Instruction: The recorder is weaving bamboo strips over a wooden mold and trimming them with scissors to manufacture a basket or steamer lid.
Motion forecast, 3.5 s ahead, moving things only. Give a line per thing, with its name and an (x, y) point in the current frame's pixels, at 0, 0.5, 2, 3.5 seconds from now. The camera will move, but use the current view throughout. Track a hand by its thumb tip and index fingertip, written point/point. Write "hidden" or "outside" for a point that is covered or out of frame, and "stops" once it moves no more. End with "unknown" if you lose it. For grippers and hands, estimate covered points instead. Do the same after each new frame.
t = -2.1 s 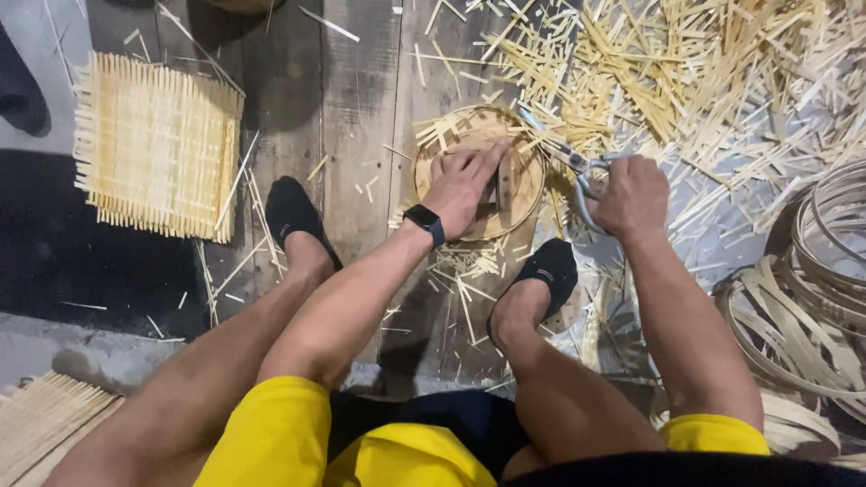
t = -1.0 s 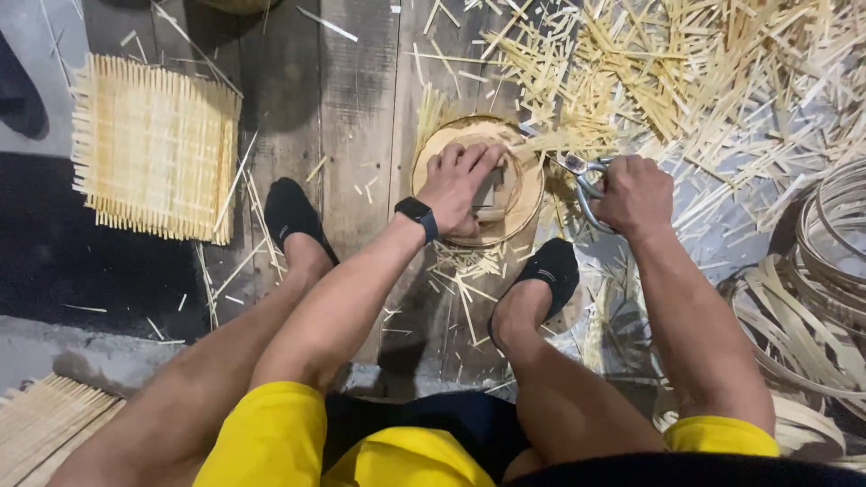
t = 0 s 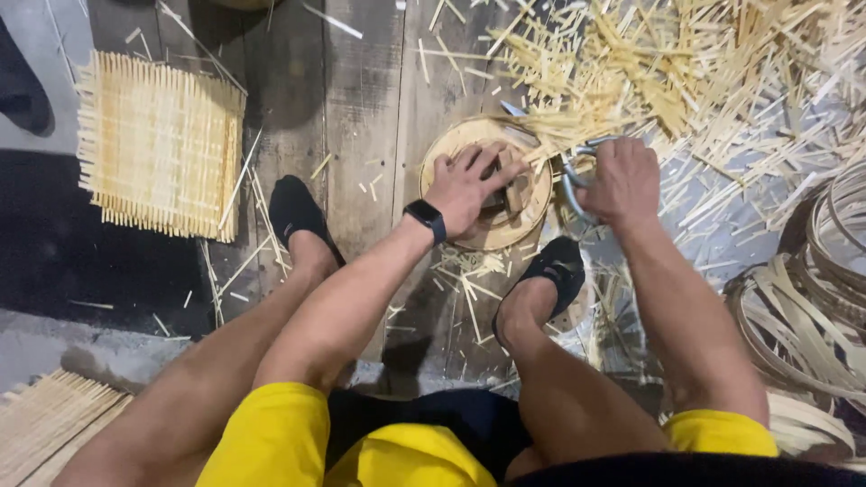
large metal scissors: (566, 152) (583, 154) (651, 131) (651, 131)
round wooden mold with block handle: (490, 187) (483, 179) (491, 191) (489, 167)
round rimmed woven bamboo disc: (484, 183) (483, 179) (486, 191) (483, 164)
left hand: (476, 203)/(526, 164) (506, 224)/(524, 155) (525, 135)/(506, 126) (434, 188)/(438, 174)
right hand: (572, 179)/(609, 160) (580, 168)/(617, 143) (549, 188)/(554, 190) (523, 202)/(573, 167)

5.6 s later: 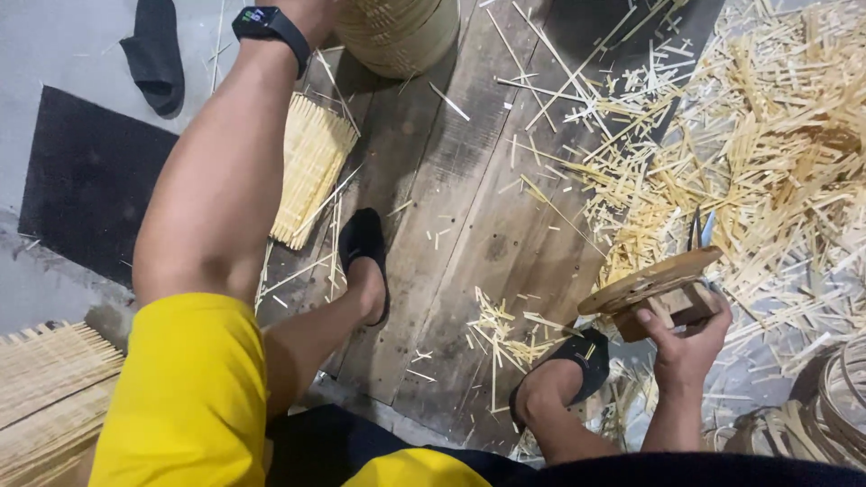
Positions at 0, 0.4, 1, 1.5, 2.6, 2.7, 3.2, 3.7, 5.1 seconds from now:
round wooden mold with block handle: (655, 291) (633, 286) (546, 239) (546, 239) hidden hidden hidden hidden hidden
woven bamboo mat: (306, 165) (306, 165) (306, 165) (268, 149) (550, 218) stops
thin bamboo hoop: hidden hidden hidden hidden hidden hidden outside (675, 232) (592, 251)
right hand: (645, 314)/(709, 293) (632, 307)/(679, 268) (645, 271)/(628, 259) (574, 286)/(561, 283) (593, 259)/(603, 256) (604, 262)/(617, 257) outside (762, 313)/(747, 306) (706, 248)/(677, 271)

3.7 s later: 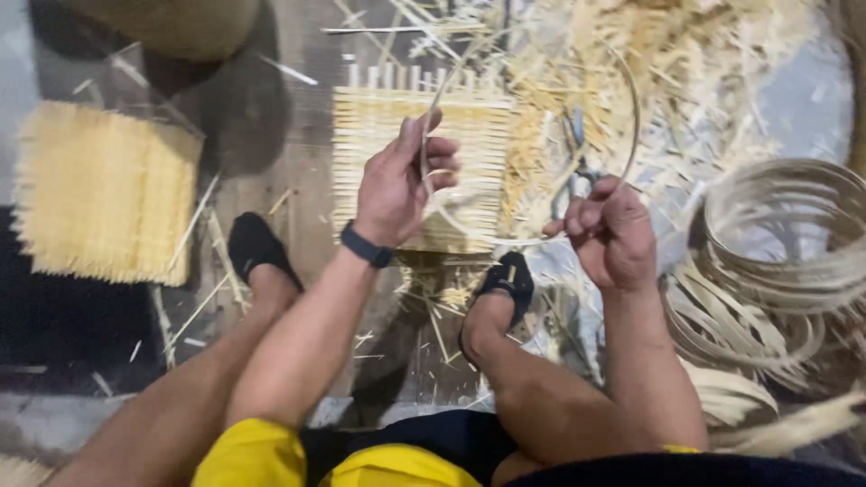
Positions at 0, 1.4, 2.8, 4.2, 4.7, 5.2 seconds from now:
woven bamboo mat: (422, 165) (422, 165) (422, 165) (442, 154) (449, 157) (430, 175)
thin bamboo hoop: (530, 138) (465, 182) (432, 162) (439, 162) (442, 169) (432, 175)
left hand: (414, 127)/(434, 116) (384, 120)/(386, 151) (360, 165)/(358, 155) (430, 104)/(432, 96) (434, 99)/(427, 92) (430, 103)/(420, 112)
right hand: (624, 191)/(611, 188) (566, 144)/(549, 174) (495, 164)/(503, 151) (400, 242)/(399, 190) (403, 234)/(399, 188) (459, 109)/(463, 126)

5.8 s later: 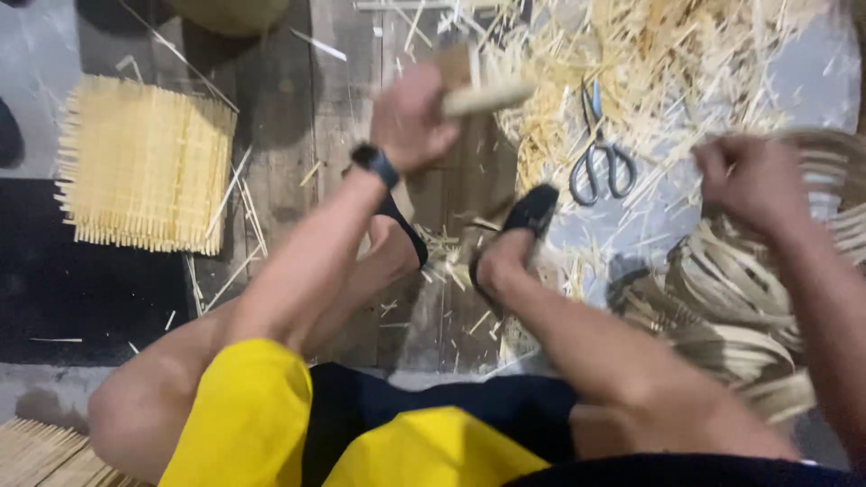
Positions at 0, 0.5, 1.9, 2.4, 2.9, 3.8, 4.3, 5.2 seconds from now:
large metal scissors: (597, 138) (595, 128) (548, 149) (540, 142) (547, 157) (546, 158) (529, 144) (545, 162)
round wooden mold with block handle: (457, 78) (442, 122) (472, 156) (476, 164) (476, 164) (475, 164) (461, 170) (462, 165)
woven bamboo mat: (487, 97) (441, 126) (469, 156) (474, 164) (473, 164) (469, 164) (461, 167) (459, 164)
thin bamboo hoop: (487, 97) (441, 126) (469, 156) (474, 164) (473, 164) (469, 164) (461, 168) (459, 164)
left hand: (456, 125)/(446, 106) (473, 153)/(404, 115) (487, 185)/(487, 148) (491, 203)/(497, 165) (492, 201)/(471, 124) (477, 194)/(475, 119) (468, 159)/(433, 104) (484, 199)/(443, 125)
right hand: (691, 150)/(696, 149) (588, 185)/(616, 162) (558, 171)/(575, 160) (550, 167)/(573, 154) (563, 174)/(580, 162) (560, 177)/(577, 172) (535, 174)/(563, 147) (550, 176)/(568, 164)

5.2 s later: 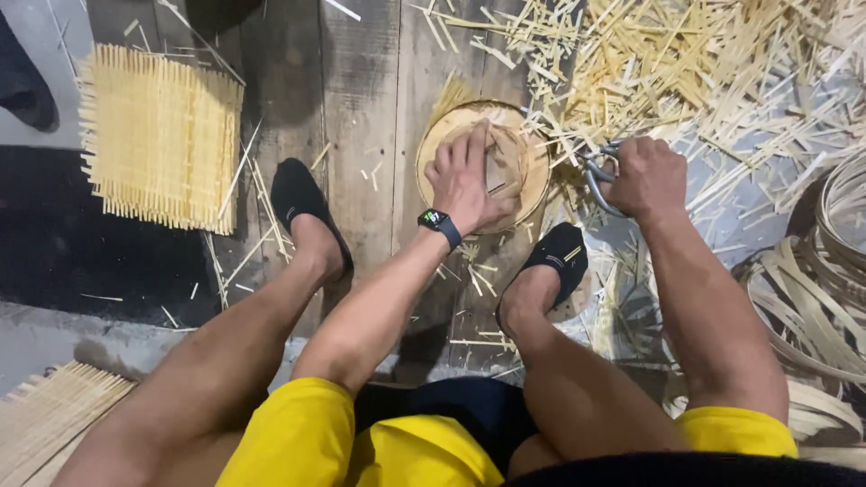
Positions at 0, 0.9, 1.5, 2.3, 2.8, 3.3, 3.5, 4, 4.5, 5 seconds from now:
large metal scissors: (590, 162) (584, 159) (578, 148) (694, 124) (677, 123) stops
round wooden mold with block handle: (487, 168) (490, 167) (497, 168) (487, 174) (489, 190) (492, 188) (493, 187) (490, 143) (517, 144) (538, 151)
woven bamboo mat: (483, 166) (490, 167) (496, 168) (487, 173) (490, 187) (492, 188) (493, 187) (490, 143) (500, 129) (522, 129)
thin bamboo hoop: (483, 166) (490, 167) (496, 168) (487, 173) (490, 187) (492, 188) (493, 187) (490, 143) (500, 129) (522, 129)
left hand: (510, 207)/(466, 121) (507, 213)/(510, 127) (487, 223)/(530, 153) (500, 123)/(485, 85) (519, 122)/(500, 113) (437, 175)/(434, 175) (436, 173)/(430, 173) (464, 203)/(473, 200) (466, 178)/(465, 157) (498, 129)/(500, 110)
right hand: (597, 176)/(620, 162) (598, 170)/(623, 157) (583, 170)/(627, 151) (641, 162)/(692, 156) (551, 175)/(556, 180) (548, 206)/(558, 209) (549, 205)/(562, 206) (537, 189)/(537, 193) (510, 180)/(541, 144) (547, 175)/(552, 157)

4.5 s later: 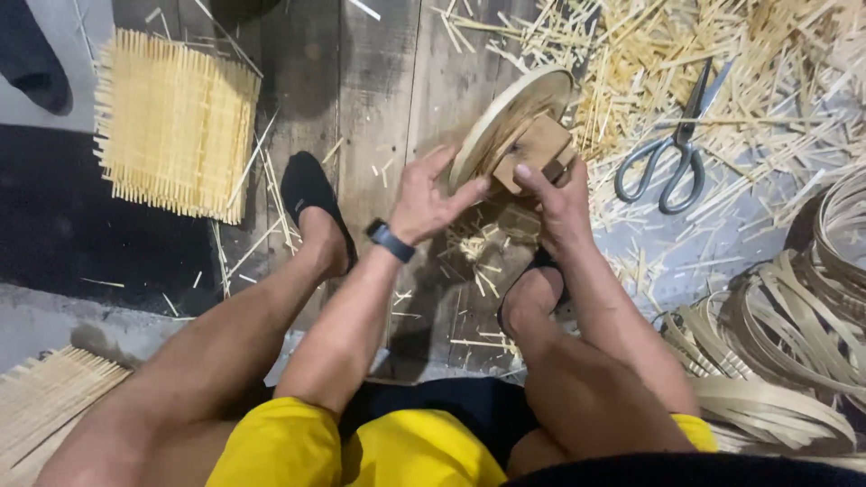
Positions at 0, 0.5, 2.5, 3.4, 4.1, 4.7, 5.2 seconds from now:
round wooden mold with block handle: (522, 142) (543, 150) (664, 175) (671, 150) (478, 135) stops
woven bamboo mat: (506, 127) (529, 127) hidden hidden hidden hidden hidden
thin bamboo hoop: (506, 127) (529, 127) hidden hidden hidden hidden hidden
woven bamboo mat: (177, 126) (177, 126) (177, 126) (177, 126) (177, 126) (146, 123) (396, 121)
left hand: (471, 175)/(470, 154) (506, 127)/(507, 108) unknown
right hand: (515, 178)/(546, 143) (552, 175)/(557, 157) (640, 187)/(741, 162) (661, 175)/(749, 150) (525, 190)/(518, 194) (542, 206)/(535, 204) (604, 152)/(575, 154)

